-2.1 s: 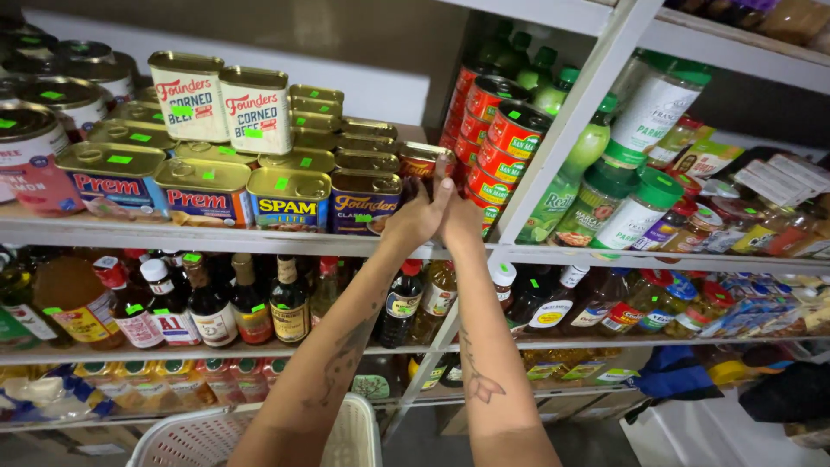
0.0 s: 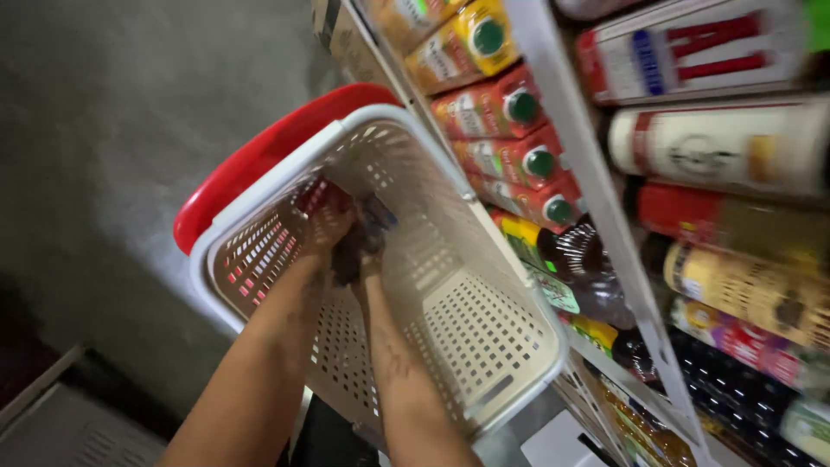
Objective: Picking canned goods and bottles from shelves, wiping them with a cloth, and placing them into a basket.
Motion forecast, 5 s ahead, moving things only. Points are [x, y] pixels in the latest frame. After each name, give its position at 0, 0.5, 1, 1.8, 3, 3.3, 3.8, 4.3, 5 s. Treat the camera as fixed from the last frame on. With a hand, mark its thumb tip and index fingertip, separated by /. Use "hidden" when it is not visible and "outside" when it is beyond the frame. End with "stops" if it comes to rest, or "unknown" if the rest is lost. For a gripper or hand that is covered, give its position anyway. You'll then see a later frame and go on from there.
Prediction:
red Founders luncheon meat can: [319, 200] [370, 264] [656, 452] outside outside outside [773, 452] outside outside
gray cloth: [353, 253] [508, 358] [690, 323] outside outside outside outside outside outside
left hand: [360, 202]/[344, 195] [345, 242]/[363, 182] [751, 428]/[706, 264] outside outside outside outside outside/[821, 421] outside
right hand: [368, 240]/[368, 228] [495, 346]/[533, 311] [681, 333]/[739, 283] outside/[792, 394] outside outside outside outside outside

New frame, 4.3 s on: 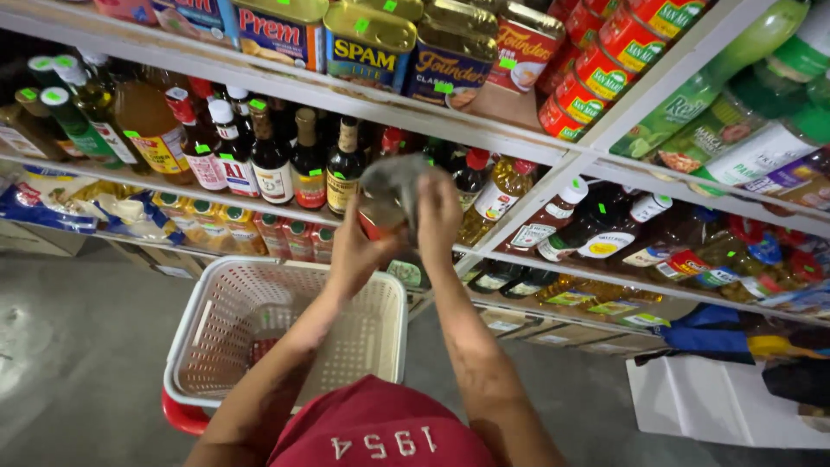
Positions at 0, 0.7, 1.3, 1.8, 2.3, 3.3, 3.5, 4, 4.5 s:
red Founders luncheon meat can: [383, 214] [392, 222] [459, 224] [566, 94] [541, 77] [532, 65] [536, 65] [530, 61] [530, 54]
gray cloth: [399, 182] [445, 178] [458, 280] [536, 160] [527, 149] [526, 105] hidden hidden hidden
left hand: [402, 236]/[374, 208] [400, 219]/[387, 196] [457, 256]/[449, 181] [516, 148]/[542, 82] [509, 154]/[530, 104] [504, 136]/[515, 87] [503, 137]/[513, 87] [502, 142]/[506, 93] [511, 146]/[501, 114]
right hand: [411, 188]/[410, 186] [456, 188]/[470, 170] [449, 263]/[490, 180] [550, 121]/[611, 76] [540, 108]/[574, 75] [524, 113]/[540, 99] [534, 114]/[561, 75] [532, 118]/[548, 67] [529, 117]/[547, 68]

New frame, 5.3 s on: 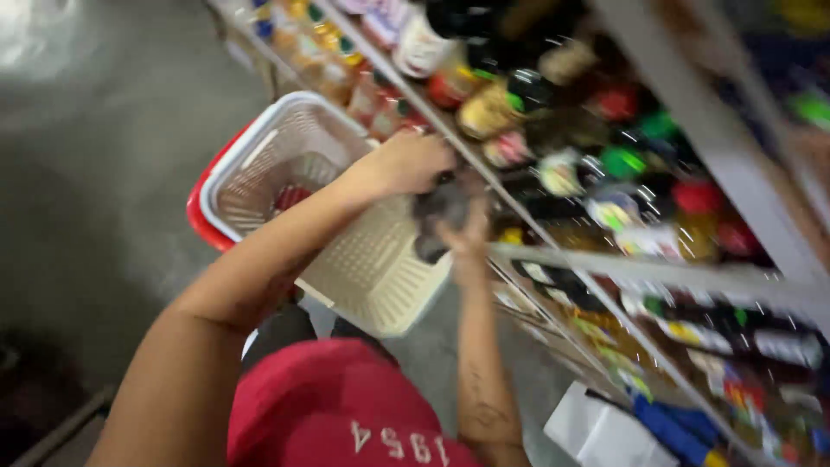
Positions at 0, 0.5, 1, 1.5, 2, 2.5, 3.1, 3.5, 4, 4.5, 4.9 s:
red Founders luncheon meat can: [292, 200] [310, 180] [327, 186] [369, 156] [473, 159] [494, 171] [578, 138] [577, 207] [534, 190] [544, 141] [577, 160]
gray cloth: [441, 214] [355, 219] [360, 211] [420, 155] [513, 107] [539, 119] [555, 171] [582, 159] [592, 126] [581, 163] [616, 156]
left hand: [432, 175]/[438, 176] [323, 186]/[324, 178] [338, 199]/[342, 177] [397, 178]/[385, 152] [451, 196]/[460, 130] [463, 107]/[464, 122] [498, 77]/[537, 89] [504, 200]/[529, 142] [507, 209]/[520, 156] [558, 111]/[536, 101] [548, 126]/[543, 125]
right hand: [424, 221]/[467, 186] [359, 218]/[359, 207] [367, 201]/[364, 200] [414, 161]/[421, 157] [533, 98]/[548, 75] [549, 108]/[571, 83] [577, 184]/[581, 162] [545, 188]/[601, 157] [586, 188]/[580, 172] [532, 186]/[555, 157] [570, 192]/[610, 182]

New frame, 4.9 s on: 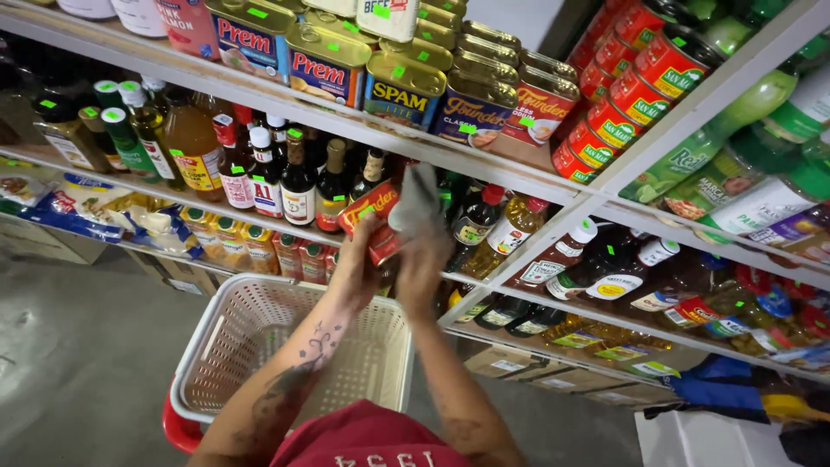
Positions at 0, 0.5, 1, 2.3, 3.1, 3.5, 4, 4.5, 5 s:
red Founders luncheon meat can: [375, 221] [390, 240] [363, 221] [503, 223] [558, 127] [558, 126] [550, 122] [550, 118] [548, 113]
gray cloth: [418, 204] [397, 205] [389, 201] [538, 253] [576, 143] [559, 154] [553, 155] stops
left hand: [368, 210]/[378, 210] [401, 273]/[382, 231] [378, 221]/[381, 213] [507, 263]/[487, 205] [534, 182]/[551, 117] [549, 199]/[544, 155] [540, 197]/[530, 141] [533, 194]/[525, 136] [522, 190]/[522, 131]
right hand: [410, 237]/[425, 218] [404, 190]/[403, 190] [389, 241]/[391, 220] [501, 262]/[544, 213] [564, 166]/[598, 150] [565, 189]/[571, 142] [563, 166]/[562, 143] [557, 169]/[564, 147] [552, 166]/[562, 145]

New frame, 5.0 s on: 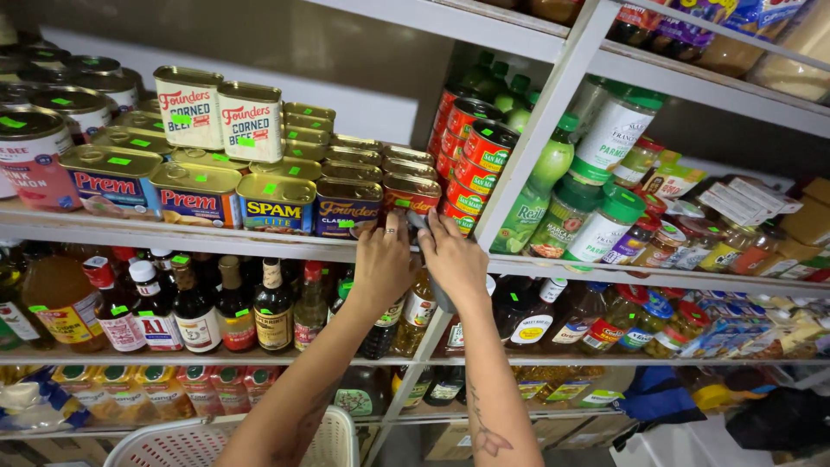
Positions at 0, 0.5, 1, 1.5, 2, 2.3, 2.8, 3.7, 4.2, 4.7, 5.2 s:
red Founders luncheon meat can: [411, 195] [412, 193] [410, 192] [410, 193] hidden hidden hidden hidden [389, 202] stops
blue Founders luncheon meat can: hidden hidden hidden hidden hidden hidden [279, 446] [207, 445] [201, 380] [242, 342] [283, 340]
gray cloth: [418, 224] hidden hidden hidden [324, 395] outside [291, 456] [226, 410] [282, 297] [255, 308] [302, 318]
left hand: [413, 259]/[397, 211] [407, 242]/[398, 205] [412, 237]/[399, 204] [413, 241]/[401, 221] [312, 379]/[311, 346] outside [272, 462]/[265, 457] outside/[180, 444] [191, 368]/[171, 359] [210, 327]/[233, 331] [260, 327]/[246, 303]
right hand: [421, 234]/[429, 216] [424, 238]/[428, 205] [420, 238]/[425, 207] [422, 239]/[422, 215] [315, 366]/[324, 348] outside [285, 434]/[295, 437] [225, 407]/[240, 392] [292, 290]/[298, 279] [245, 326]/[246, 291] [286, 325]/[313, 292]

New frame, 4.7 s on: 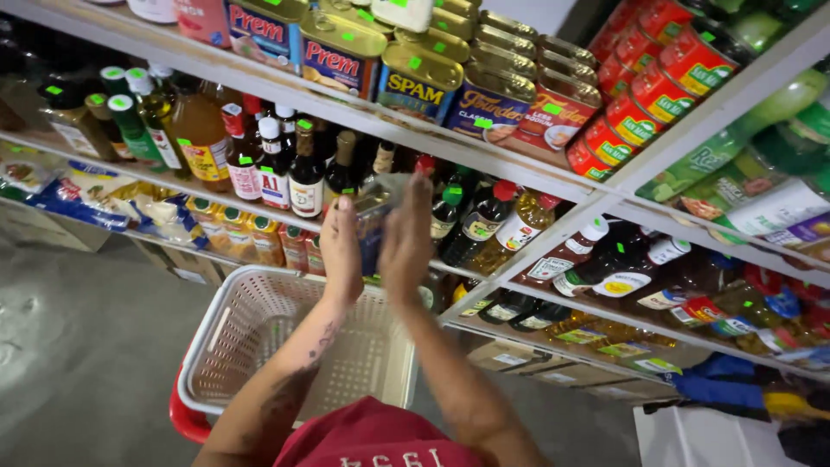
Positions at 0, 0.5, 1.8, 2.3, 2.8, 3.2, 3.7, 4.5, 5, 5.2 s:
blue Founders luncheon meat can: [373, 228] [412, 237] [409, 271] [404, 247] [459, 252] [483, 254] [609, 161] [568, 149] stops
gray cloth: [399, 201] [435, 222] [423, 226] [434, 222] [460, 217] [553, 253] [597, 208] [587, 184] hidden hidden
left hand: [350, 206]/[365, 215] [394, 220]/[384, 192] [405, 239]/[417, 229] [363, 221]/[398, 209] [459, 253]/[426, 212] [488, 270]/[465, 205] [558, 173]/[604, 107] [558, 154]/[552, 129] [553, 159]/[552, 127] [556, 167]/[578, 113]
right hand: [389, 216]/[394, 181] [421, 225]/[448, 198] [453, 232]/[454, 217] [453, 266]/[462, 229] [452, 261]/[481, 219] [560, 255]/[568, 229] [603, 191]/[655, 135] [574, 173]/[608, 149] [571, 172]/[606, 150] [572, 172]/[605, 136]

